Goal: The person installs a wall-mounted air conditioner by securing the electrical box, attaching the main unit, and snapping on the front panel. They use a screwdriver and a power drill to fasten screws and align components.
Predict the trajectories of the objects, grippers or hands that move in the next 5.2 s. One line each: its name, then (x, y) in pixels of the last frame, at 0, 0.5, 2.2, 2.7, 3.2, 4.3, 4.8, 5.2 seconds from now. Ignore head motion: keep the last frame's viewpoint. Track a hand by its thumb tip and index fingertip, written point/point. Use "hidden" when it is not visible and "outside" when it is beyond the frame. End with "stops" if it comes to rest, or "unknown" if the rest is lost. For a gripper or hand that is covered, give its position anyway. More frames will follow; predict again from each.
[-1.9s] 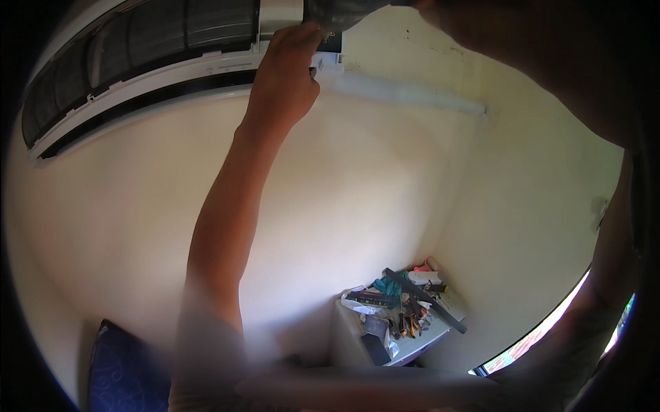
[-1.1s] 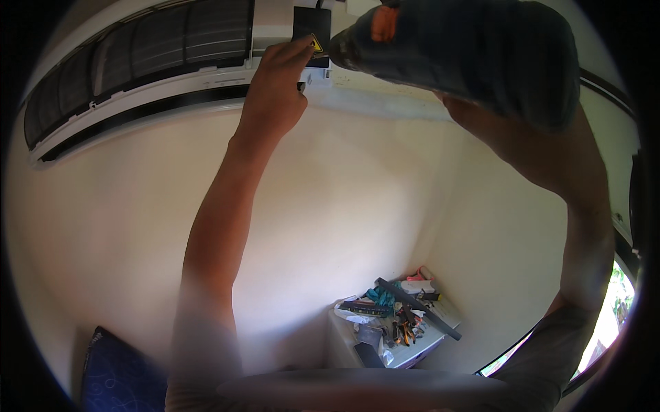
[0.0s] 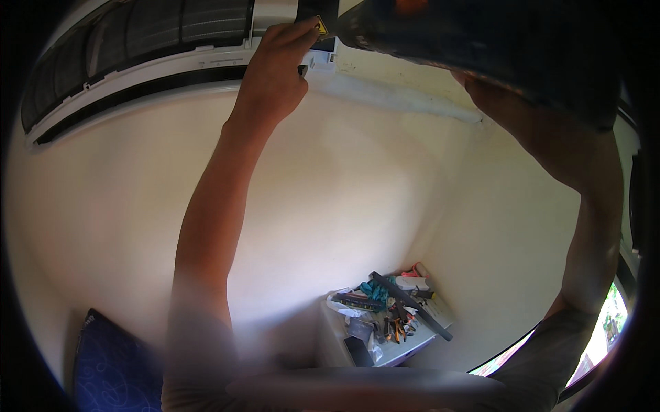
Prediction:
dark cordless drill with orange switch: (476, 43) (478, 47) (457, 122) (464, 294) (433, 296) (424, 297) stops
left hand: (288, 67)/(316, 32) (285, 67)/(316, 32) (280, 66)/(314, 34) (212, 308)/(210, 305) outside unknown
right hand: (480, 87)/(471, 36) (485, 85)/(473, 35) (499, 149)/(498, 118) (461, 306)/(465, 308) (431, 307)/(431, 301) (463, 216)/(460, 205) outside outside

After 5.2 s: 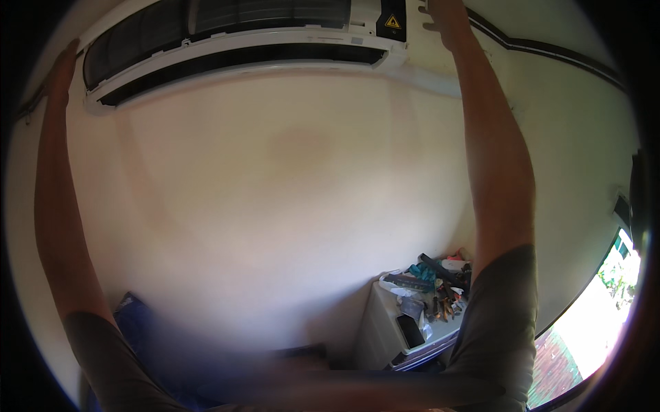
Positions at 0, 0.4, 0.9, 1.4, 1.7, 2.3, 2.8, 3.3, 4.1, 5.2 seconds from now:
white air conditioner front panel: (129, 9) (240, 23) (216, 40) (99, 94) hidden hidden hidden hidden hidden hidden
long white louver flap: hidden hidden hidden hidden hidden hidden hidden hidden (461, 360) (213, 317)
left hand: (75, 41)/(66, 45) (95, 66)/(76, 75) (86, 87)/(73, 96) (85, 96)/(88, 101) (146, 226)/(151, 223) (240, 398)/(238, 404) (268, 351)/(267, 351) (294, 364)/(290, 364) (372, 401)/(377, 381) (170, 295)/(181, 277)
right hand: outside (410, 11)/(419, 3) (381, 17)/outside (365, 26)/(398, 5) (392, 193)/(393, 183) outside outside unknown

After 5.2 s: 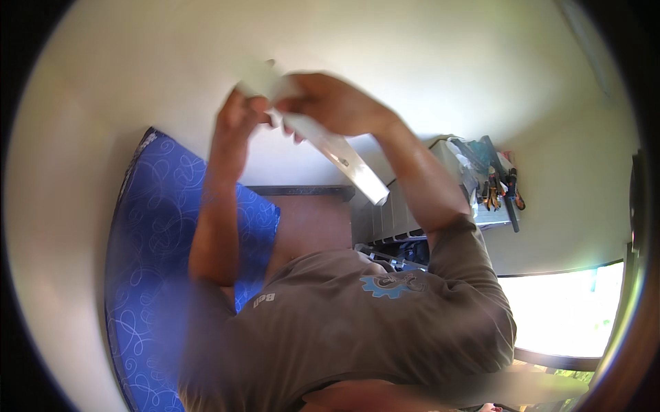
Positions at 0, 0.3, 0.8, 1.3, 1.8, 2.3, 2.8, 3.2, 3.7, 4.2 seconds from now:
long white louver flap: (318, 136) (296, 117) (382, 18) outside outside outside outside outside hidden hidden
left hand: (261, 98)/(269, 75) (179, 93)/(194, 92) (197, 59)/(211, 52) outside unknown
right hand: (280, 102)/(277, 109) (333, 110)/(337, 94) (498, 31)/(474, 21) outside (502, 20)/(487, 8) outside unknown

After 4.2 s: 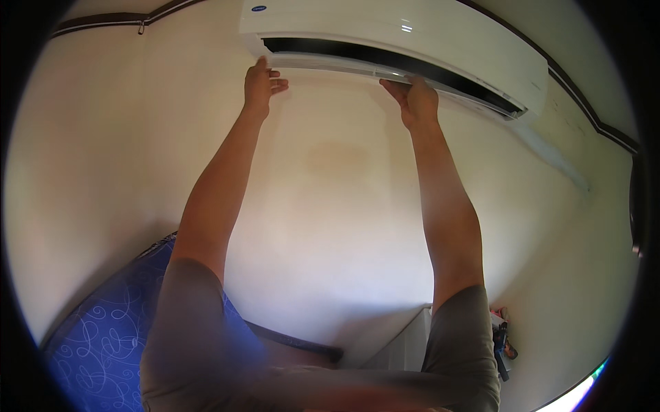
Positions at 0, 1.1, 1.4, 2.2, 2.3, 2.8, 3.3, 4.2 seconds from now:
long white louver flap: (386, 74) (391, 68) (390, 66) (388, 60) (388, 61) (397, 64) (403, 62) hidden
left hand: (265, 61)/(271, 72) (275, 45)/(281, 49) (332, 43)/(340, 54) (333, 51)/(343, 56) (334, 47)/(345, 54) (362, 51)/(358, 74) (349, 174)/(348, 192) (297, 368)/(295, 367)
right hand: (412, 77)/(403, 78) (402, 69)/(394, 80) (382, 70)/(383, 58) (393, 68)/(404, 65) (392, 69)/(403, 67) (400, 228)/(410, 217) (421, 313)/(414, 315) outside

